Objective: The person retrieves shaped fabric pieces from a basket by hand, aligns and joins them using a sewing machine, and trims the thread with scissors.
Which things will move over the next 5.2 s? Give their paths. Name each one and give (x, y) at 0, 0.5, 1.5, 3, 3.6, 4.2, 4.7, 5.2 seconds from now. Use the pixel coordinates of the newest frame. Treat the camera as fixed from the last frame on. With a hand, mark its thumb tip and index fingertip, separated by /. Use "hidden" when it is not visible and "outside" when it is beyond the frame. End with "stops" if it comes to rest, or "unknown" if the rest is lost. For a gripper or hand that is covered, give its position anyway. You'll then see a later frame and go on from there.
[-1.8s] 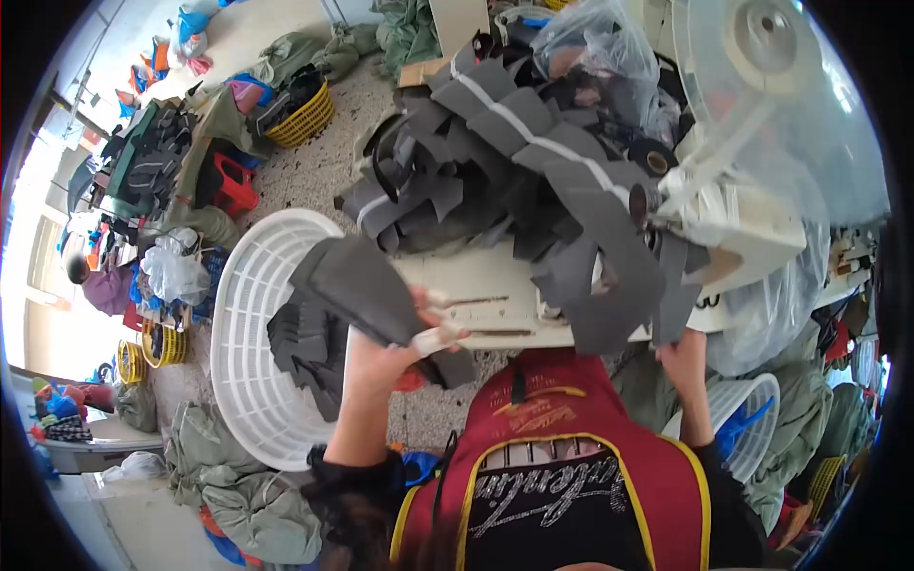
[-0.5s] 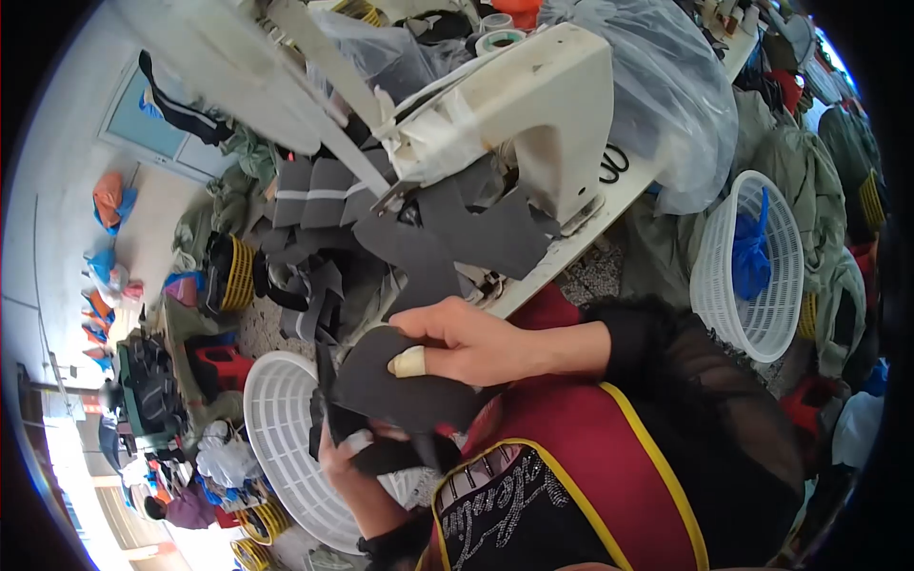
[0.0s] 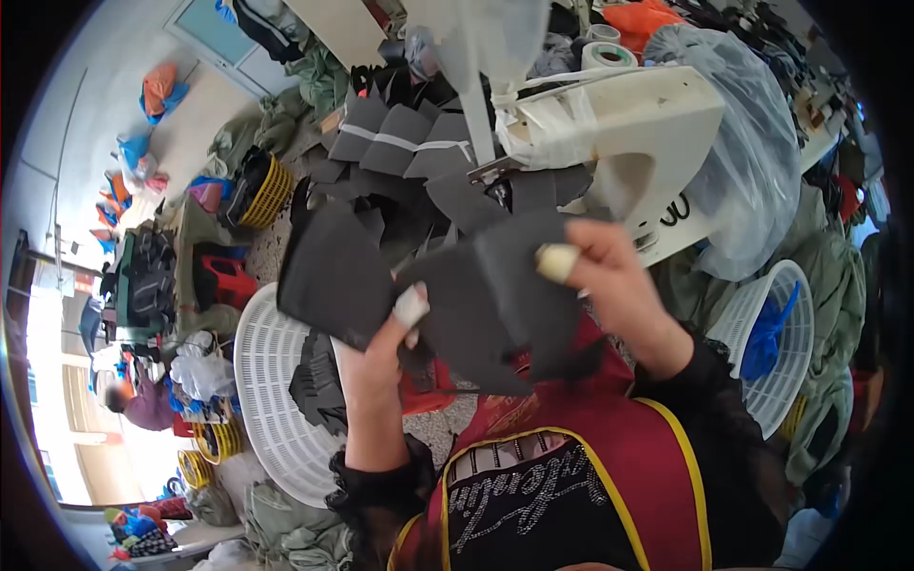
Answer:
dark gray shaped fabric pieces: (337, 278) (387, 208) (378, 275) (523, 238) (510, 215) (516, 196) stops
dark gray forked fabric piece: (493, 293) (521, 242) (482, 209) (482, 209) hidden hidden hidden hidden
left hand: (421, 295)/(400, 280) (451, 226)/(439, 224) (448, 307)/(453, 292) (456, 206)/(468, 223) (470, 208)/(467, 230) (322, 413)/(309, 409) (320, 387)/(313, 360) (323, 401)/(316, 384)
right hand: (543, 257)/(534, 267) (566, 188)/(559, 197) (558, 243)/(554, 193) (569, 182)/(565, 191) (557, 178)/(553, 173) (593, 295)/(587, 290) (591, 340)/(583, 330) (586, 339)/(576, 327)

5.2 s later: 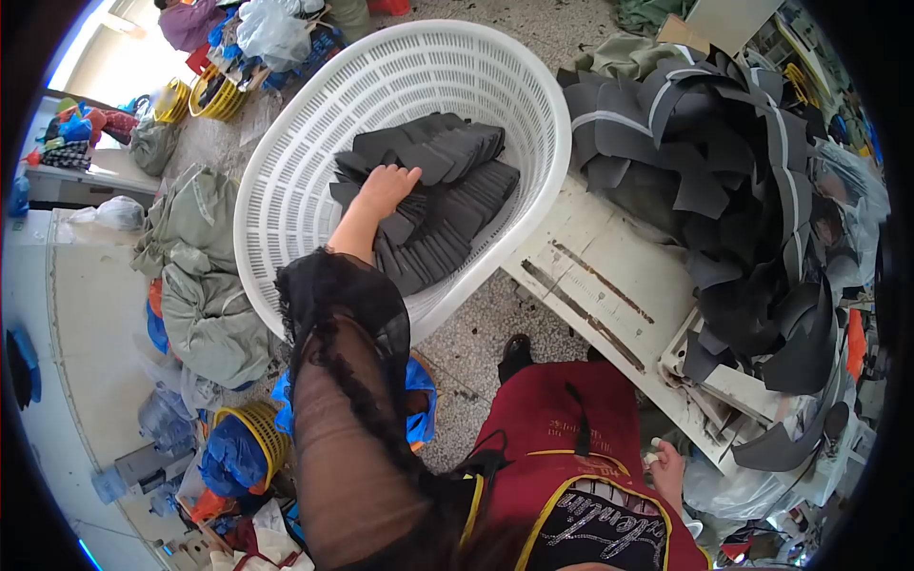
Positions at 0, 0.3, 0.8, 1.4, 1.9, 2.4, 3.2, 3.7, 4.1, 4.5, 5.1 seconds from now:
stack of dark gray fabric pieces: (374, 193) (355, 212) (661, 366) (713, 460) (722, 503) (771, 449) (833, 382) (830, 399) (849, 388) (837, 471) (828, 432)
dark gray forked fabric piece: hidden hidden hidden hidden hidden (759, 551) (785, 478) (793, 476) (798, 459) (803, 523) (803, 523)
left hand: (392, 202)/(408, 178) (367, 203)/(354, 181) (653, 380)/(640, 231) (689, 487)/(701, 438) (671, 523)/(707, 470) (729, 503)/(754, 444) (801, 436)/(818, 400) (795, 456)/(812, 420) (818, 437)/(831, 397) (789, 522)/(814, 472) (777, 500)/(792, 452)
right hand: (652, 459)/(655, 442) (642, 456)/(646, 438) (622, 458)/(661, 316) (749, 471)/(787, 440) (756, 524)/(769, 513) (791, 534)/(782, 538) (804, 478)/(802, 480) (788, 493)/(776, 500) (805, 482)/(810, 480) unknown

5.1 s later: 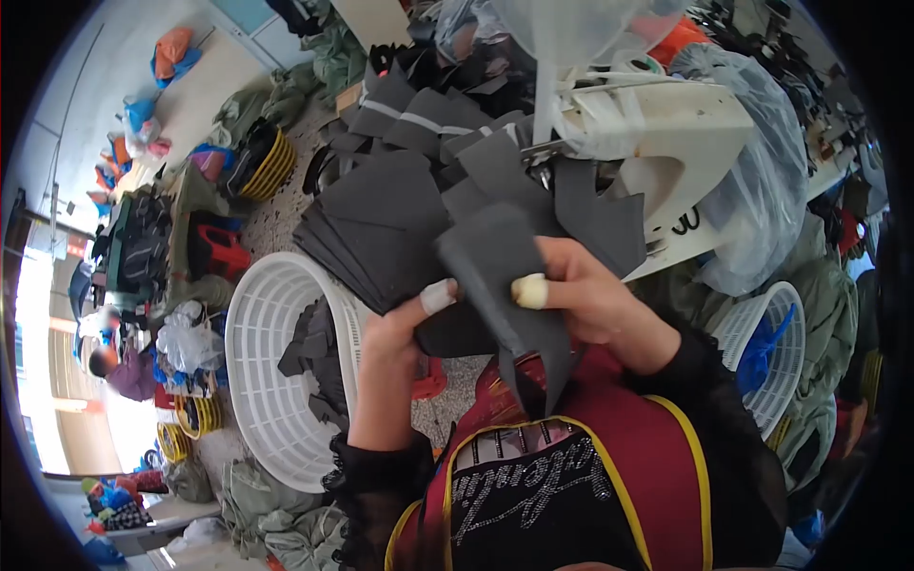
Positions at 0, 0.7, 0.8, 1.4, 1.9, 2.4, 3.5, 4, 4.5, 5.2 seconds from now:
stack of dark gray fabric pieces: (378, 236) (405, 175) (412, 180) (378, 171) (453, 256) (355, 299) (427, 161) (410, 141) (467, 221) (354, 230)
dark gray forked fabric piece: (507, 285) (555, 225) (558, 223) (542, 204) (565, 193) (565, 193) hidden hidden hidden hidden
dark gray forked fabric piece: hidden hidden hidden hidden hidden (550, 259) (560, 218) (548, 203) (556, 187) (556, 187)
left hand: (443, 290)/(439, 253) (493, 211)/(470, 185) (499, 215)/(471, 188) (446, 191)/(418, 172) (497, 320)/(475, 268) (392, 344)/(416, 307) (497, 206)/(469, 190) (471, 178)/(452, 168) (507, 283)/(484, 230) (443, 290)/(420, 232)
right hand: (531, 284)/(510, 276) (609, 181)/(596, 186) (603, 183)/(593, 194) (615, 177)/(615, 173) (506, 280)/(493, 255) (549, 265)/(536, 264) (609, 187)/(605, 205) (600, 174)/(600, 184) (517, 246)/(506, 223) (525, 292)/(489, 259)

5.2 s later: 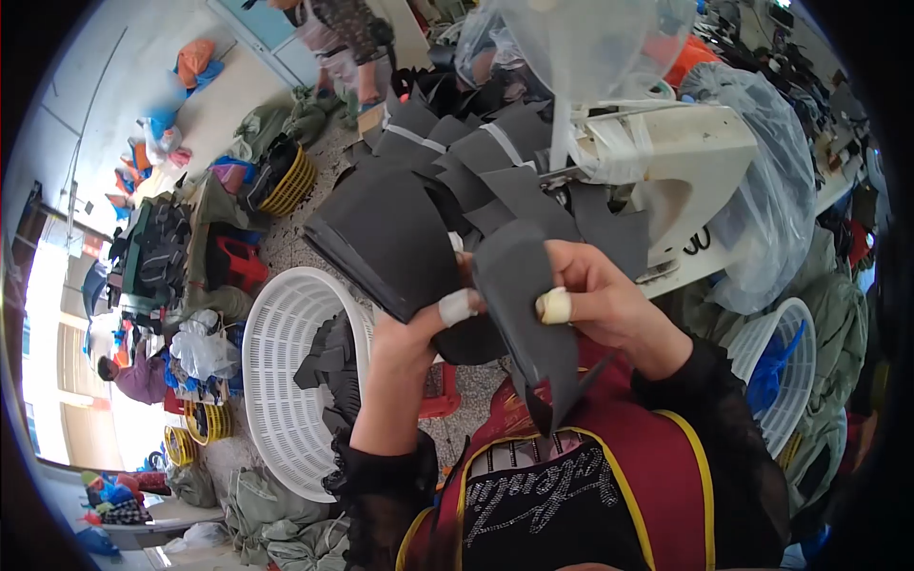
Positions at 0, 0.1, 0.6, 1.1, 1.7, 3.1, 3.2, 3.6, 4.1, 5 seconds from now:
stack of dark gray fabric pieces: (388, 246) (387, 239) (442, 188) (457, 214) (457, 211) (449, 282) (446, 277) (457, 286) (443, 293) (441, 195)
dark gray forked fabric piece: (526, 300) (537, 304) (573, 257) (568, 244) (547, 225) hidden hidden hidden hidden hidden
dark gray forked fabric piece: hidden hidden hidden hidden hidden (543, 278) (540, 281) (553, 290) (576, 316) (580, 255)
left hand: (469, 302)/(449, 249) (484, 292)/(455, 251) (507, 232)/(481, 207) (529, 247)/(499, 226) (505, 282)/(475, 241) (491, 322)/(483, 275) (490, 312)/(485, 273) (500, 312)/(504, 297) (453, 334)/(454, 294) (517, 226)/(485, 208)
right hand: (543, 304)/(511, 275) (558, 304)/(533, 287) (623, 213)/(620, 228) (616, 244)/(626, 264) (587, 236)/(583, 188) (559, 259)/(550, 275) (558, 261)/(552, 279) (572, 281)/(566, 284) (604, 323)/(587, 307) (616, 215)/(611, 231)

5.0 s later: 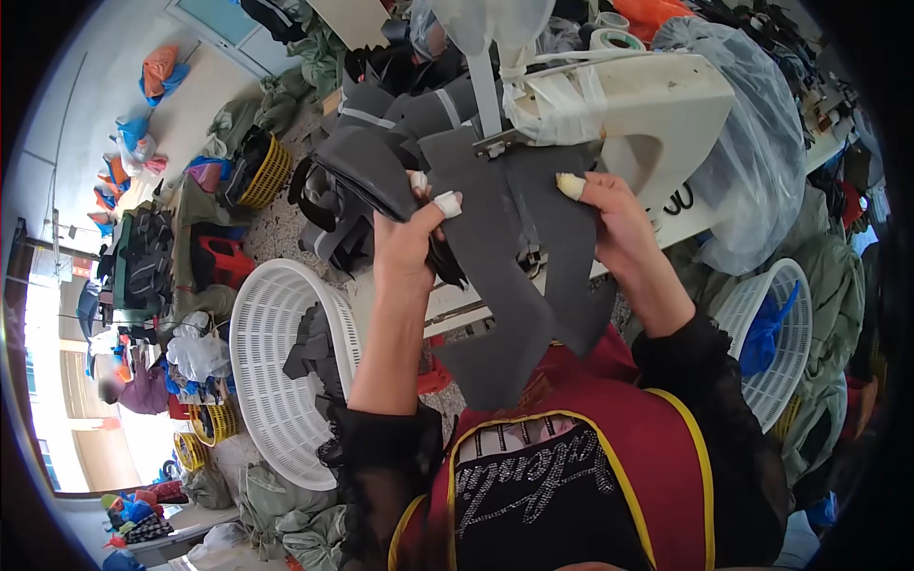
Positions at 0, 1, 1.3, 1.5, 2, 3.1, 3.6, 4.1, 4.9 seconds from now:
stack of dark gray fabric pieces: (371, 178) (330, 227) (393, 252) (406, 259) (358, 298) (405, 207) (304, 232) (424, 264) (523, 222)
dark gray forked fabric piece: (521, 228) (457, 179) (457, 179) (457, 179) (457, 179) hidden hidden hidden hidden
dark gray forked fabric piece: hidden hidden hidden hidden (506, 275) (517, 202) (487, 180) (487, 180) hidden
left hand: (455, 201)/(421, 186) (423, 261)/(401, 218) (471, 297)/(452, 242) (481, 307)/(467, 244) (409, 353)/(412, 296) (492, 237)/(450, 225) (398, 224)/(377, 212) (488, 290)/(496, 257) (450, 198)/(464, 219)
right hand: (568, 179)/(563, 197) (568, 190)/(564, 149) (469, 262)/(455, 189) (465, 259)/(455, 184) (530, 230)/(509, 208) (574, 220)/(574, 233) (594, 174)/(592, 149) (499, 272)/(486, 209) (570, 171)/(571, 177)

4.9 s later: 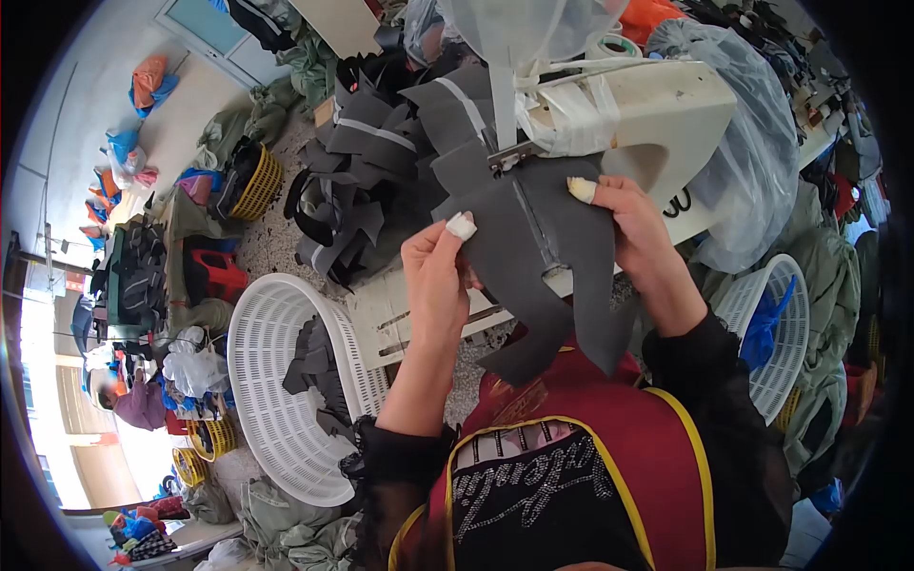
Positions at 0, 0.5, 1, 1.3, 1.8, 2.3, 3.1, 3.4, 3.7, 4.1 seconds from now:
stack of dark gray fabric pieces: (536, 236) (530, 219) (521, 201) (521, 201) hidden hidden hidden hidden hidden hidden
stack of dark gray fabric pieces: hidden hidden hidden (299, 372) (296, 369) (295, 354) (283, 370) (313, 346) (343, 335) (339, 334)
left hand: (463, 213)/(477, 234) (506, 245)/(502, 267) (310, 303)/(318, 295) (318, 421)/(318, 423) (323, 376)/(293, 362) (299, 358)/(283, 358) (271, 419)/(274, 394) (346, 368)/(352, 350) (363, 356)/(366, 337) (361, 381)/(365, 358)
right hand: (582, 183)/(583, 189) (593, 217)/(593, 235) (637, 185)/(622, 177) (593, 183)/(590, 159) (553, 135)/(550, 114) (612, 206)/(610, 182) (298, 382)/(284, 345) (363, 403)/(329, 386) (385, 330)/(365, 296) (379, 358)/(369, 334)

